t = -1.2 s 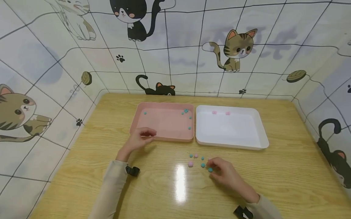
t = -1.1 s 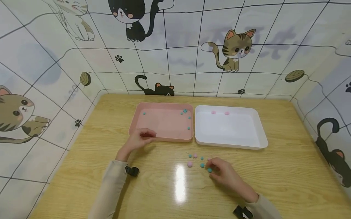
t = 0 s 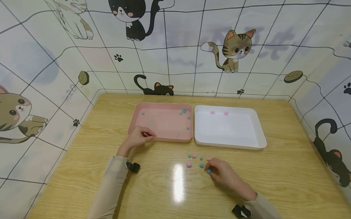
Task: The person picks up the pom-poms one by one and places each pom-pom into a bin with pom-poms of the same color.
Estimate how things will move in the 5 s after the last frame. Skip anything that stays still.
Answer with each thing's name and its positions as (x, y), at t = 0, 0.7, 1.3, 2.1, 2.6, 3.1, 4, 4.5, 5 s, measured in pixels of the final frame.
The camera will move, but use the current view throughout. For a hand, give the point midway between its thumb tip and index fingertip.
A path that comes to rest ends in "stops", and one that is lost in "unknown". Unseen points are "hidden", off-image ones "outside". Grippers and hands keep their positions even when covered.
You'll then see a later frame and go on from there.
large teal pom-pom: (208, 172) (204, 165) (195, 147) (183, 128) (177, 123) (172, 119) (168, 125) hidden hidden
right hand: (210, 173) (205, 166) (196, 147) (185, 129) (178, 123) (174, 118) (172, 115) (176, 117) (184, 128)

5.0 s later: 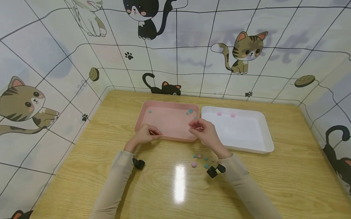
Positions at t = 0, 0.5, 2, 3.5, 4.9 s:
large teal pom-pom: (206, 166) (206, 166) (207, 167) (202, 154) (191, 132)
right hand: (192, 128) (200, 141) (207, 167) (202, 154) (192, 132)

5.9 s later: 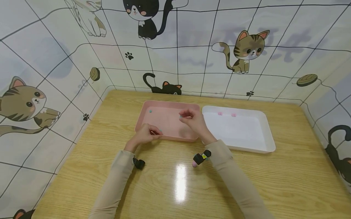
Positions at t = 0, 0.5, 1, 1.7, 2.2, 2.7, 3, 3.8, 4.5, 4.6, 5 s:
large teal pom-pom: (181, 119) (180, 126) (179, 133) (172, 128) stops
right hand: (182, 116) (180, 113) (181, 113) (186, 123) (189, 132) (192, 141) (193, 148) (194, 154) stops

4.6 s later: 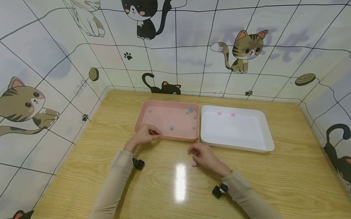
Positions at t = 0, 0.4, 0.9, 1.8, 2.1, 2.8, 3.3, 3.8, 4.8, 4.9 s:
small teal pom-pom: (193, 155) (192, 153) (191, 147) (182, 131) (180, 126) (177, 119) (176, 124) (175, 129) stops
right hand: (193, 155) (192, 154) (191, 148) (183, 130) (181, 126) (178, 117) (180, 116) (184, 117) (196, 130) (198, 132)

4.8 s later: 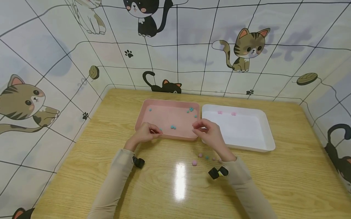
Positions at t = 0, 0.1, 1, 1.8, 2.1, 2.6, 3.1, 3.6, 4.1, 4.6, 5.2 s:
small teal pom-pom: (207, 158) (207, 158) (207, 158) (206, 158) (206, 157) (204, 155) (198, 142) (194, 132) (188, 124) (184, 119) (181, 116)
right hand: (196, 128) (198, 130) (204, 151) (206, 157) (206, 157) (204, 155) (199, 141) (195, 129) (189, 122) (186, 117) (182, 114)

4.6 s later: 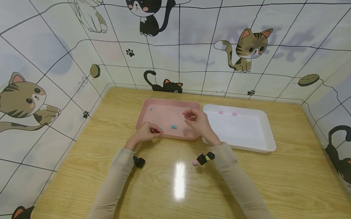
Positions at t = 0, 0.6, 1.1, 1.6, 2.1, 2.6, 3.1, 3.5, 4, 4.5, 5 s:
small teal pom-pom: (185, 119) (182, 116) (173, 123) (169, 130) stops
left hand: (164, 135) (165, 135) (165, 135) (165, 135) (164, 133) (168, 133) (179, 135) (188, 140) (199, 151) (203, 160) (202, 162)
right hand: (187, 117) (184, 113) (185, 112) (195, 115) (208, 120) (223, 124) (234, 129) (244, 133) (245, 141) stops

